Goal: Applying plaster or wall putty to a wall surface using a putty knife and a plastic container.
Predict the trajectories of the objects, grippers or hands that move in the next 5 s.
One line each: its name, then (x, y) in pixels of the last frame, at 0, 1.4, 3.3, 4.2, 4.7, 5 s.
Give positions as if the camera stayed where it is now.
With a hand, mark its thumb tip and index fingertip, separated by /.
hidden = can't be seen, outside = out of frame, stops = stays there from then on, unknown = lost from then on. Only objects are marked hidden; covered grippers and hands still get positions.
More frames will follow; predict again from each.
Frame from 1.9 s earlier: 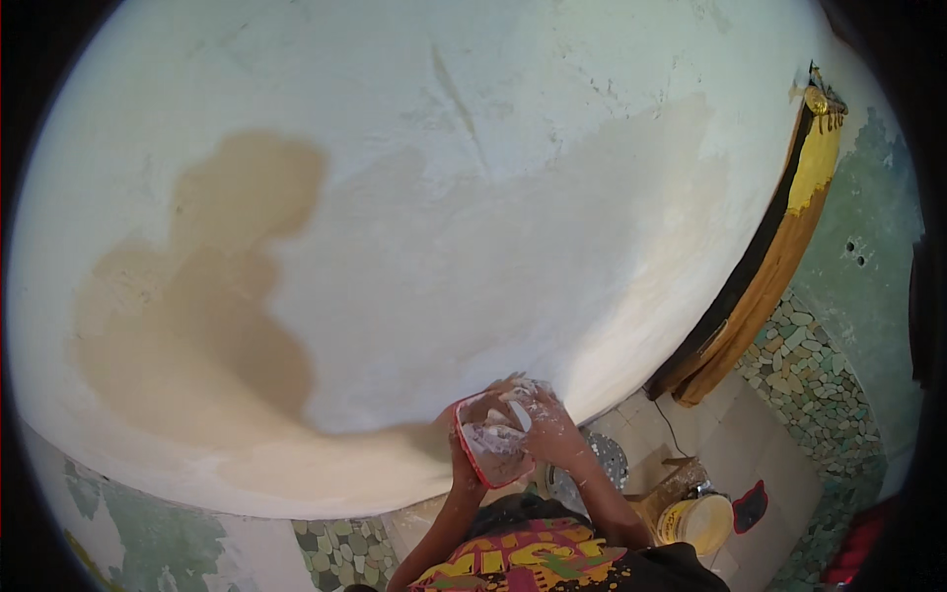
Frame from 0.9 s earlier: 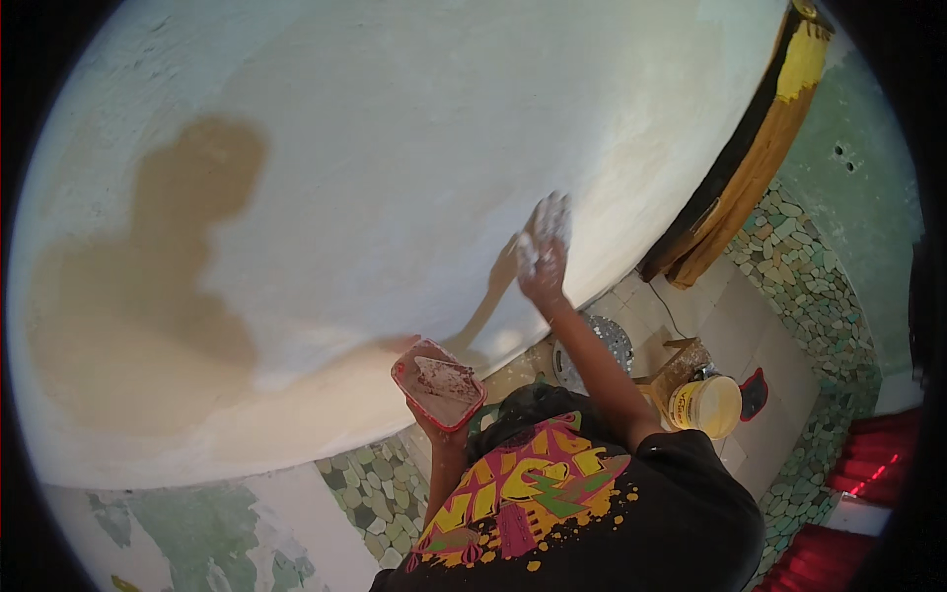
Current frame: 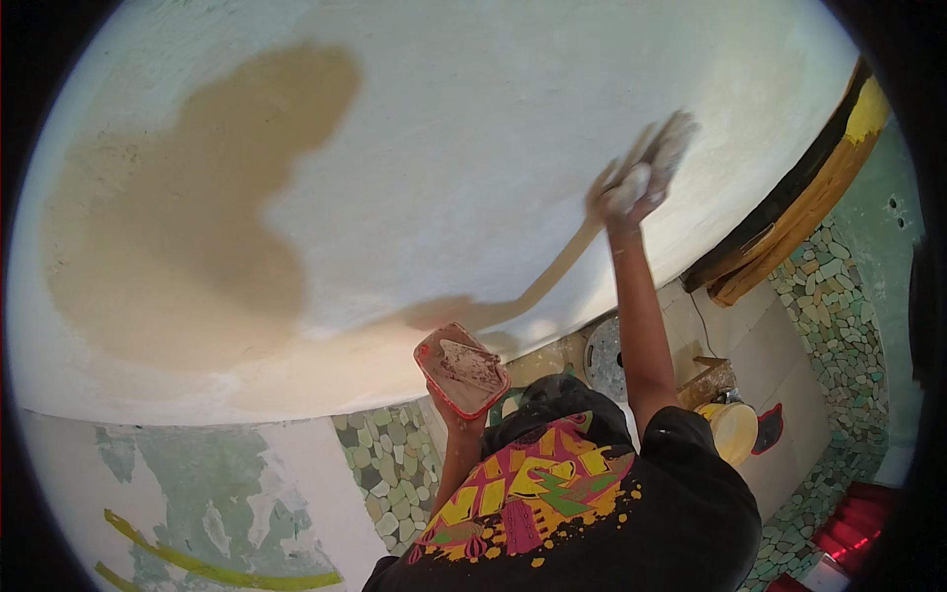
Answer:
red plastic putty container: (462, 371) (461, 371) (509, 336) (545, 341) (550, 334) (554, 330)
plaster-covered putty scraper: (469, 364) (467, 364) (505, 339) (557, 368) (552, 354) (556, 353)
left hand: (430, 373)/(451, 346) (435, 372)/(453, 348) (476, 326)/(502, 308) (500, 312)/(542, 298) (503, 311)/(550, 292) (525, 286)/(542, 291)
right hand: (622, 161)/(664, 127) (340, 219)/(271, 207) (510, 352)/(504, 329) (556, 375)/(568, 349) (553, 373)/(560, 344) (558, 364)/(561, 338)

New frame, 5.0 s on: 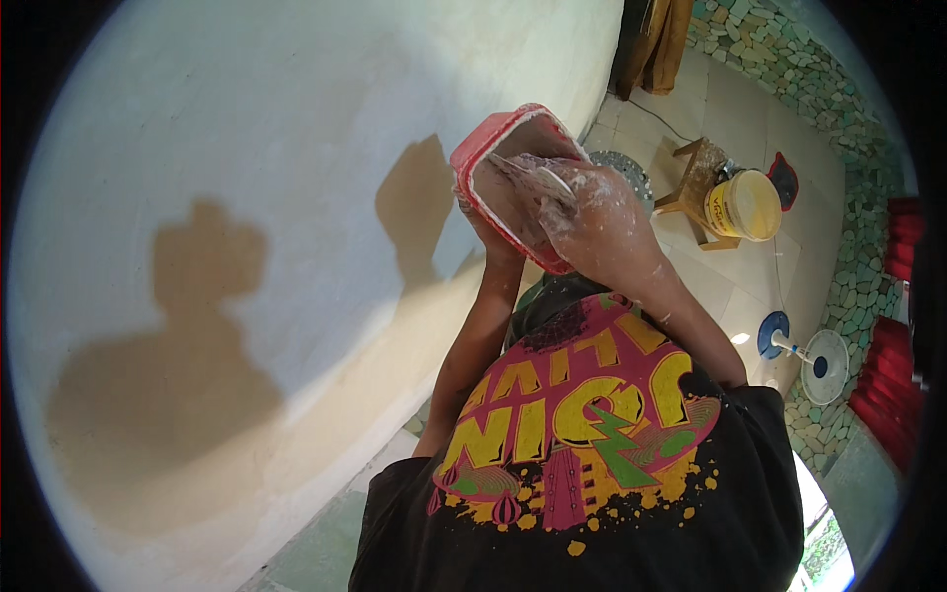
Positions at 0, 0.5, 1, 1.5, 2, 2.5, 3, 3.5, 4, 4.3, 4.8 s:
red plastic putty container: (521, 186) (498, 186) (500, 203) (514, 238) (511, 236) (516, 236) (515, 241) (520, 230) (514, 233) stops
plaster-covered putty scraper: (533, 186) (511, 196) (584, 169) hidden hidden hidden hidden hidden hidden hidden outside
left hand: (458, 164)/(482, 161) (430, 192)/(466, 153) (439, 200)/(469, 156) (446, 235)/(490, 197) (443, 238)/(476, 201) (454, 238)/(482, 206) (457, 241)/(486, 210) (462, 238)/(488, 200) (457, 244)/(487, 198) stops
right hand: (544, 197)/(524, 167) (520, 213)/(515, 194) (655, 177)/(600, 162) unknown

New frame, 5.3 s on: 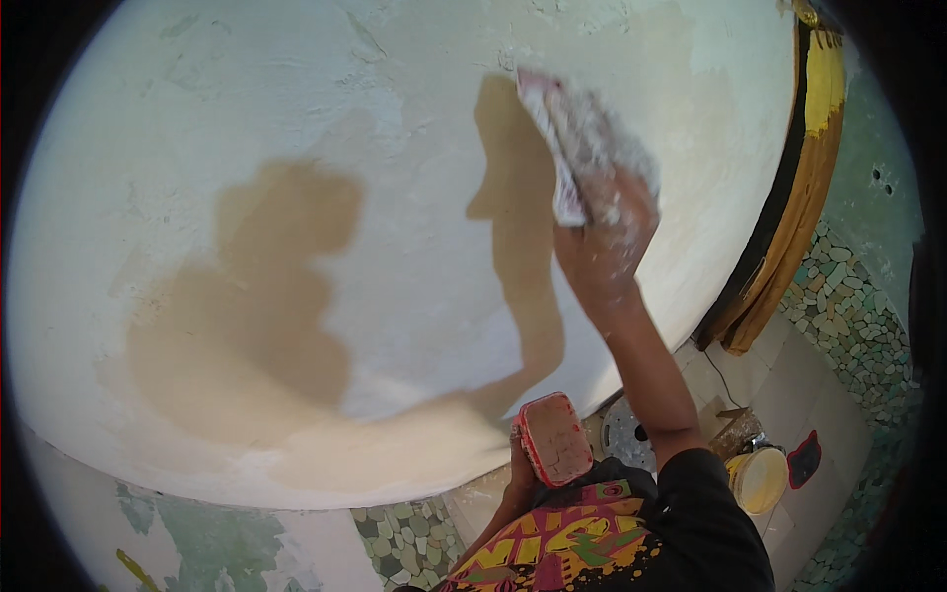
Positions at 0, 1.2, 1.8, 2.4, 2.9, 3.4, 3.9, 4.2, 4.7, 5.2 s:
plaster-covered putty scraper: (565, 145) (501, 83) (425, 50) (470, 136) (406, 225) (401, 168) (500, 183) (592, 10) (552, 48) (316, 55)
left hand: (513, 421)/(555, 406) (519, 414)/(557, 402) (522, 408)/(560, 398) (519, 414)/(559, 402) (518, 417)/(559, 402) (520, 409)/(556, 398) (531, 414)/(571, 413) (535, 419)/(576, 415) (525, 415)/(566, 407) (521, 422)/(558, 409)
right hand: (558, 163)/(551, 120) (555, 111)/(500, 76) (492, 101)/(452, 74) (556, 180)/(484, 140) (454, 247)/(401, 219) (466, 204)/(424, 180) (515, 223)/(480, 177) (624, 59)/(585, 8) (584, 45)/(544, 40) (368, 132)/(339, 90)

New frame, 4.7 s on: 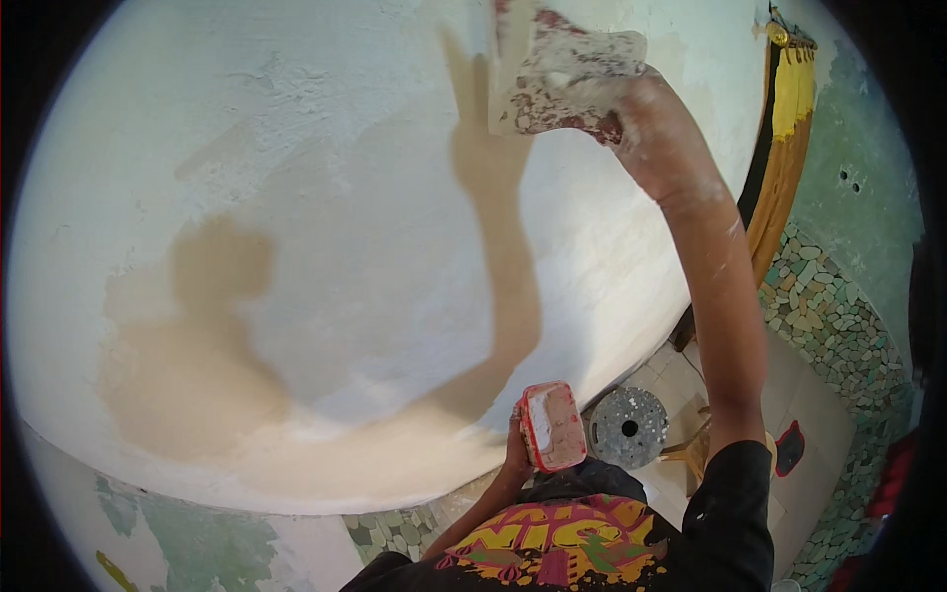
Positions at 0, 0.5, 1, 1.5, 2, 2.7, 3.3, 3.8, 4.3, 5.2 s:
red plastic putty container: (552, 426) (547, 429) (544, 420) (546, 428) (531, 403) (526, 413) (542, 407) (543, 414) (520, 440) (535, 426)
plaster-covered putty scraper: (559, 74) (381, 57) (480, 194) (407, 215) (585, 394) (538, 409) (549, 422) (561, 434) (585, 335) (608, 35)
left hand: (516, 404)/(554, 396) (512, 412)/(546, 400) (509, 401)/(538, 391) (510, 412)/(543, 397) (493, 392)/(518, 372) (486, 406)/(512, 383) (503, 402)/(532, 376) (510, 389)/(539, 381) (485, 414)/(518, 400) (494, 404)/(537, 394)
right hand: (582, 73)/(552, 68) (415, 124)/(396, 88) (511, 219)/(483, 175) (462, 228)/(432, 211) (594, 407)/(587, 387) (549, 415)/(538, 396) (555, 426)/(548, 404) (557, 421)/(552, 406) (606, 342)/(594, 318) (618, 67)/(595, 27)

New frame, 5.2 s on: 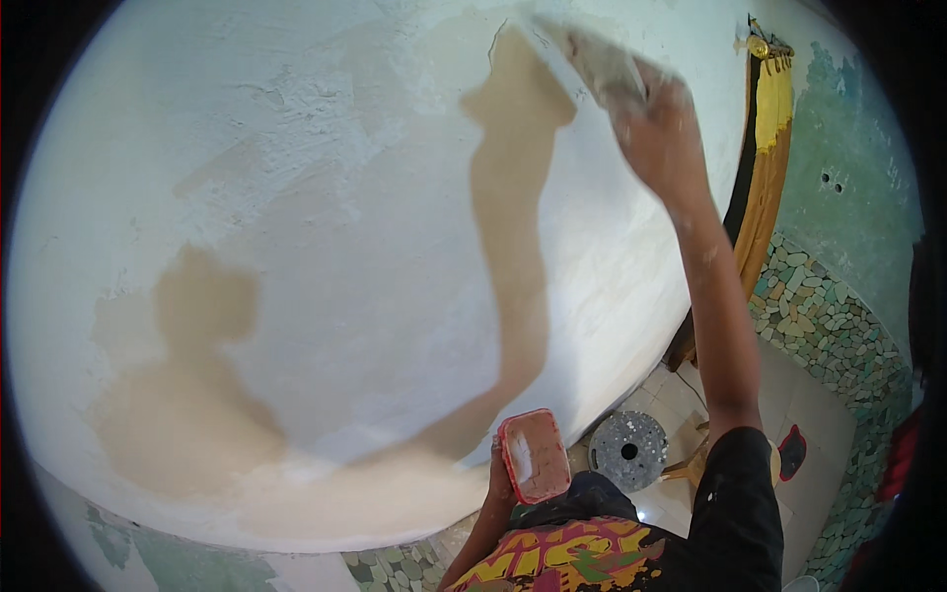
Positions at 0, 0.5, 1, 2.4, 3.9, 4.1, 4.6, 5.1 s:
red plastic putty container: (534, 456) (538, 458) (526, 460) (503, 451) (508, 445) (507, 444) (521, 454) (526, 454)
plaster-covered putty scraper: (599, 62) (556, 51) (484, 101) (555, 397) (525, 442) (524, 444) (513, 427) (522, 426)
left hand: (492, 436)/(535, 424) (496, 438)/(538, 426) (483, 442)/(525, 427) (452, 450)/(476, 416) (465, 443)/(485, 412) (464, 440)/(487, 409) (476, 423)/(511, 403) (479, 420)/(512, 405)
right hand: (609, 94)/(587, 55) (565, 83)/(549, 53) (521, 157)/(474, 123) (563, 406)/(555, 395) (535, 452)/(533, 435) (530, 449)/(525, 438) (529, 429)/(513, 411) (526, 424)/(517, 410)

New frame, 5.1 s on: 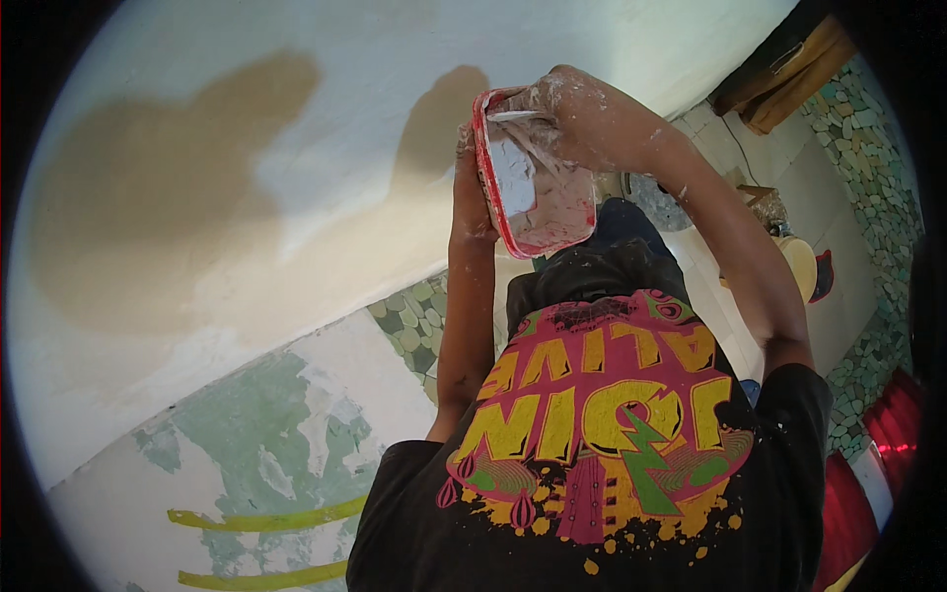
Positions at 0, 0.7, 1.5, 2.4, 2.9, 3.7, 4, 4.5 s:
red plastic putty container: (533, 175) (539, 174) (522, 168) (554, 180) (545, 185) (551, 184) (577, 157) (584, 160)
plaster-covered putty scraper: (522, 133) (552, 148) hidden hidden hidden hidden hidden hidden
left hand: (457, 127)/(510, 104) (468, 126)/(508, 108) (461, 143)/(513, 116) (491, 148)/(549, 128) (483, 157)/(535, 134) (504, 153)/(556, 141) (526, 120)/(576, 115) (541, 125)/(581, 122)
right hand: (528, 129)/(514, 109) (545, 131)/(542, 102) unknown

